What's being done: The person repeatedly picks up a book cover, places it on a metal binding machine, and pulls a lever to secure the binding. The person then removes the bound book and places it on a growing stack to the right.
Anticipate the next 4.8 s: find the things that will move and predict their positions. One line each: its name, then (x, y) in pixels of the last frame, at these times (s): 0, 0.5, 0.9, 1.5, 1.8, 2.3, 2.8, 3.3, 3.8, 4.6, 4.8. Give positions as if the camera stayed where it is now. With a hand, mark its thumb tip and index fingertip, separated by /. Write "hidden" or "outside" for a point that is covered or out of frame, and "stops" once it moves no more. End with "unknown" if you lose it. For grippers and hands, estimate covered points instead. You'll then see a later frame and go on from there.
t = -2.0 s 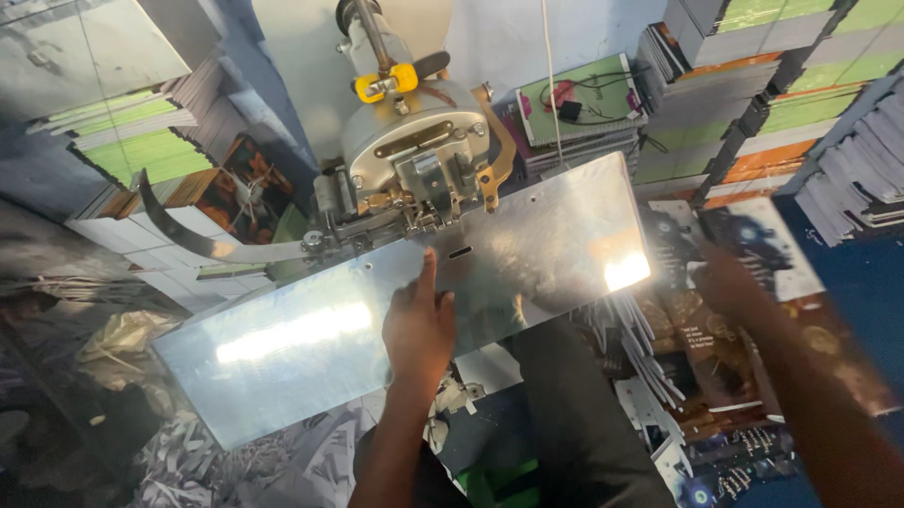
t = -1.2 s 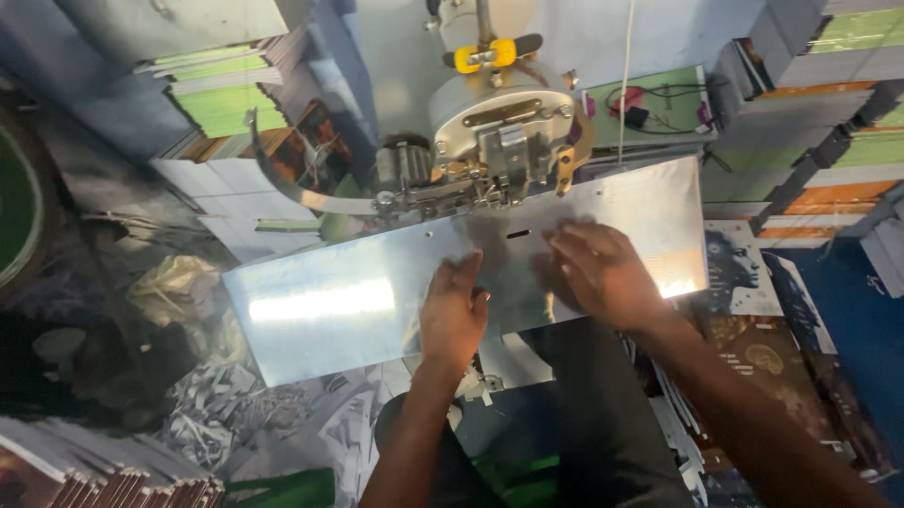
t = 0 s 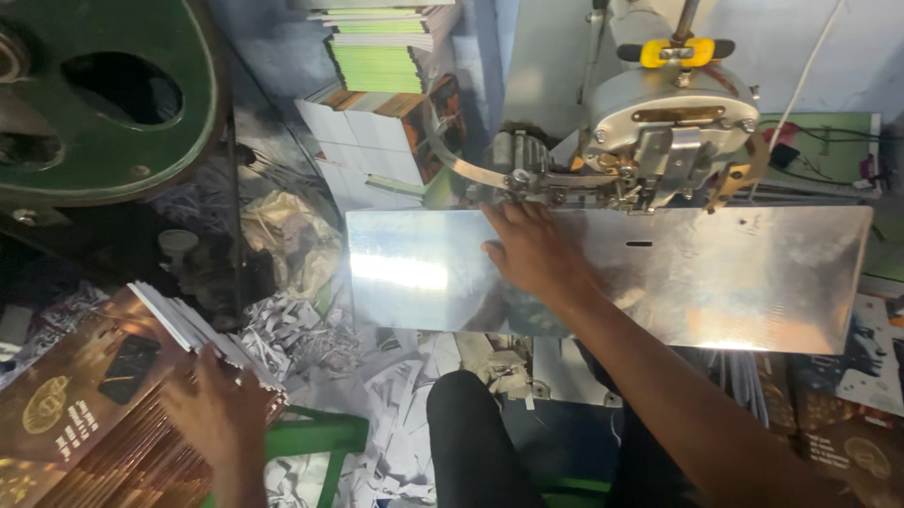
long glossy blue and brown booklet: (49, 406) (30, 423) (15, 459) (45, 481) (115, 468) (193, 426) (196, 394) (199, 395) (238, 360) (261, 325) (243, 319)
left hand: (248, 371)/(207, 345) (189, 400)/(123, 395) (156, 398)/(143, 394) (230, 423)/(215, 403) (293, 446)/(293, 409) (236, 318)/(229, 328) (245, 300)/(233, 295) (232, 307)/(218, 304) (191, 303)/(180, 333) (57, 385)/(98, 395) outside/(26, 383)
right hand: (487, 248)/(488, 203) (487, 249)/(485, 204) (483, 245)/(482, 202) (316, 339)/(320, 344) (328, 363)/(319, 341) (381, 317)/(371, 299) (386, 307)/(378, 295) (384, 325)/(371, 315) (429, 301)/(418, 297) (455, 277)/(445, 277) (453, 263)/(446, 263)

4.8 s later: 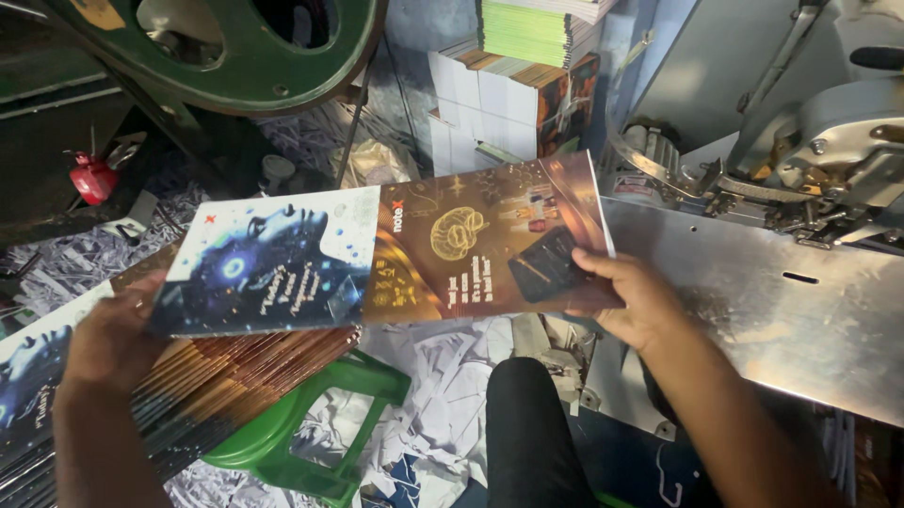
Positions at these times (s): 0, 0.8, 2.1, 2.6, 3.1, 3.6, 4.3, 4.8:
long glossy blue and brown booklet: (376, 257) (389, 251) (436, 202) (496, 240) (536, 247) (573, 254) (608, 267) (617, 266)
left hand: (144, 276)/(168, 263) (161, 206)/(146, 174) (266, 117)/(265, 94) (360, 158)/(356, 140) (396, 170)/(392, 153) (425, 176)/(427, 152) (450, 184)/(453, 160) (451, 183)/(446, 153)
right hand: (582, 255)/(570, 254) (657, 262)/(643, 280) (645, 221)/(621, 215) (695, 232)/(709, 258) (755, 239)/(768, 277) (806, 252)/(813, 291) (853, 285)/(883, 240) (863, 285)/(886, 240)

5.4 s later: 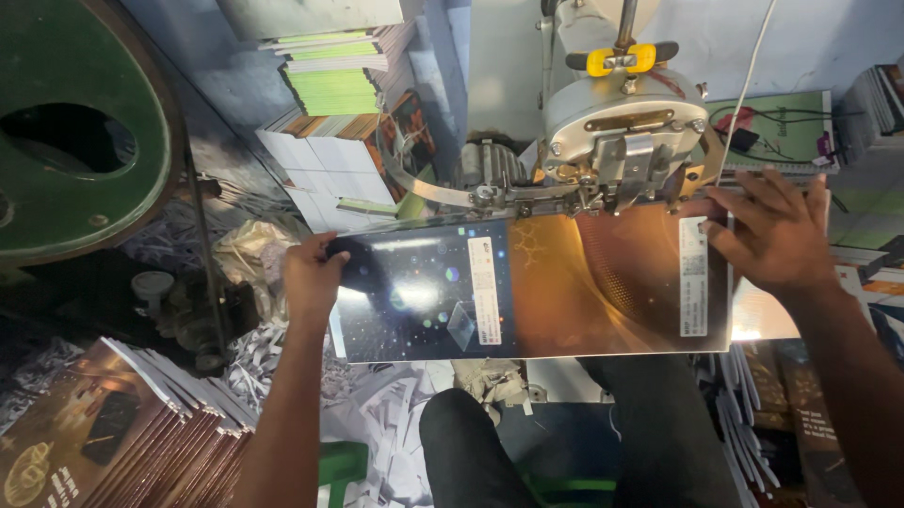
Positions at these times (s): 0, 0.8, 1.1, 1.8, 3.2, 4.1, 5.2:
long glossy blue and brown booklet: (518, 286) (562, 285) (583, 285) (644, 283) (739, 280) (802, 273) (890, 276)
left hand: (345, 255)/(333, 233) (384, 253)/(368, 229) (399, 256)/(382, 230) (446, 271)/(441, 245) (515, 270)/(526, 238) (572, 281)/(581, 239) (569, 278)/(584, 234)
right hand: (712, 235)/(720, 197) (763, 228)/(776, 192) (790, 236)/(793, 200) (664, 242)/(667, 214) (653, 248)/(664, 204) (662, 249)/(669, 216) (791, 252)/(778, 180)

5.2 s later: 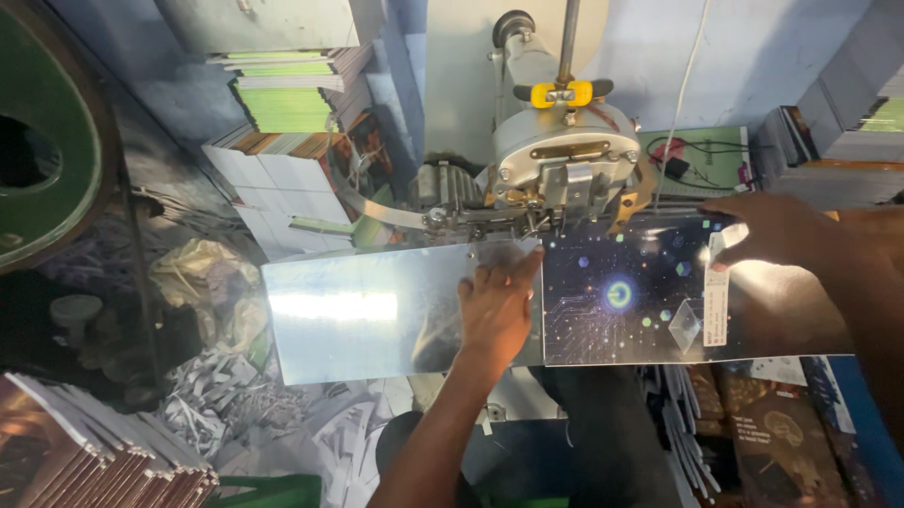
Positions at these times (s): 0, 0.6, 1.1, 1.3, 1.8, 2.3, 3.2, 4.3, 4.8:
long glossy blue and brown booklet: (791, 289) (892, 372) outside outside (776, 415) (776, 415) (776, 415) (776, 415) hidden
long glossy blue and brown booklet: (25, 454) (25, 454) (25, 454) (25, 454) (25, 454) (25, 454) (25, 454) outside outside
left hand: (524, 296)/(537, 254) (529, 304)/(538, 260) (530, 301)/(539, 256) (531, 301)/(541, 255) (526, 308)/(537, 263) (518, 313)/(524, 279) (408, 351)/(401, 327) (92, 470)/outside (50, 507)/(26, 487)
right hand: (719, 270)/(706, 206) (819, 329)/(835, 285) (770, 384)/(791, 348) (745, 380)/(768, 345) (744, 369)/(780, 327) (739, 304)/(757, 268) (421, 304)/(407, 266) (395, 299)/(383, 254) (395, 296)/(384, 253)

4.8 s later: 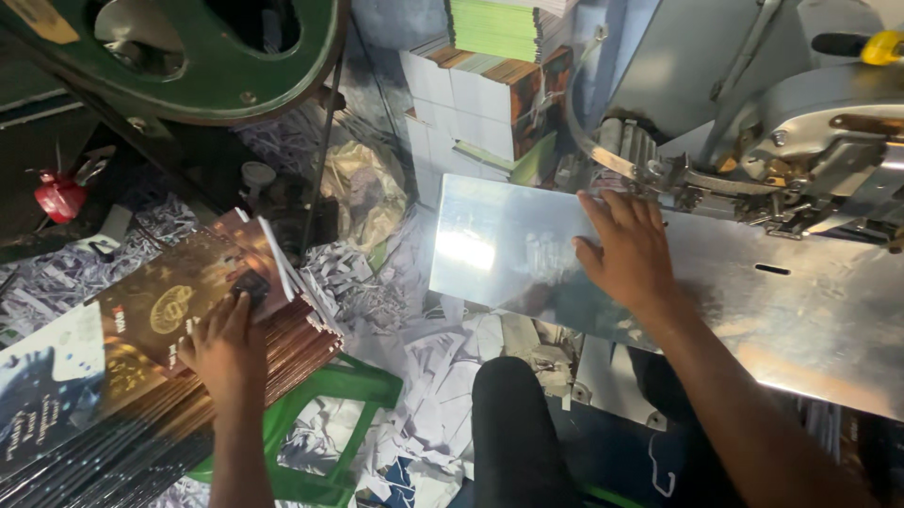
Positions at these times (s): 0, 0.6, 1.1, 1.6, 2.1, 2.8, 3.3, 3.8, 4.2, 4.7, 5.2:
long glossy blue and brown booklet: (110, 353) (183, 355) (244, 339) (298, 319) (314, 308) (314, 309) (355, 294) (361, 290) (363, 275) (352, 246) (348, 249)
left hand: (254, 320)/(243, 298) (333, 339)/(324, 311) (402, 355)/(403, 321) (343, 238)/(336, 223) (351, 238)/(341, 225) (340, 241)/(330, 235) (236, 261)/(214, 267) (193, 301)/(171, 282) (185, 306)/(194, 313) (92, 311)/(76, 277) (106, 237)/(84, 217)
right hand: (577, 242)/(584, 194) (437, 295)/(443, 272) (416, 292)/(408, 279) (463, 277)/(454, 256) (475, 274)/(468, 249) (497, 278)/(483, 269) (556, 271)/(538, 265) (564, 267)/(548, 259) (569, 260)/(554, 252) (585, 215)/(560, 204) (619, 229)/(622, 255)

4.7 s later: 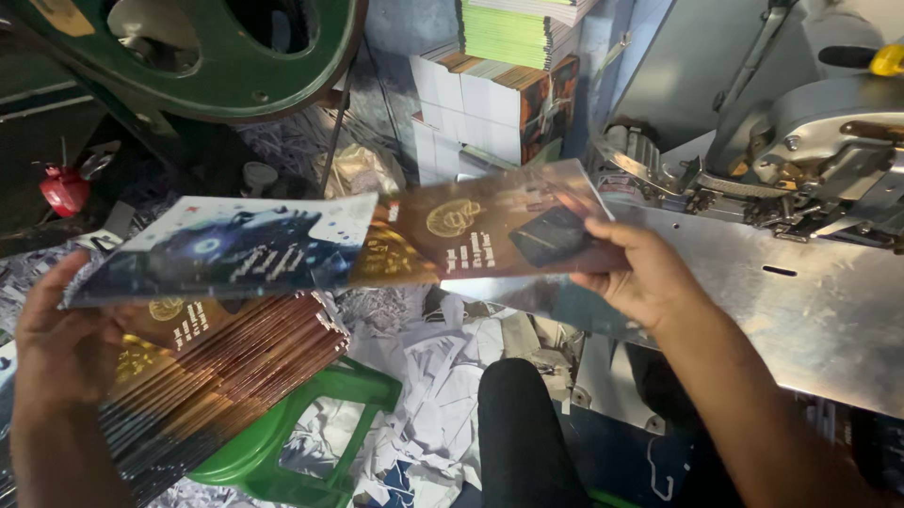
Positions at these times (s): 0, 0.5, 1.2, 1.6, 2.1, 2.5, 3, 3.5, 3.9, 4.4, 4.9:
long glossy blue and brown booklet: (367, 243) (360, 247) (331, 201) (372, 174) (441, 218) (481, 234) (520, 250) (561, 262) (582, 263) (592, 268) (606, 271)
left hand: (99, 303)/(85, 269) (114, 230)/(93, 209) (68, 154)/(46, 117) (145, 85)/(129, 52) (287, 135)/(288, 113) (348, 166)/(349, 148) (382, 174)/(384, 156) (410, 181)/(412, 162) (426, 184)/(429, 165) (431, 186)/(435, 165) (445, 187)/(442, 166)
right hand: (594, 220)/(569, 209) (627, 235)/(629, 261) (598, 273)/(588, 266) (611, 230)/(588, 204) (632, 231)/(630, 248) (679, 233)/(679, 256) (730, 259)/(726, 273) (786, 263)/(784, 280) (805, 274)/(840, 227) (820, 284)/(851, 231) (841, 291)/(876, 242)

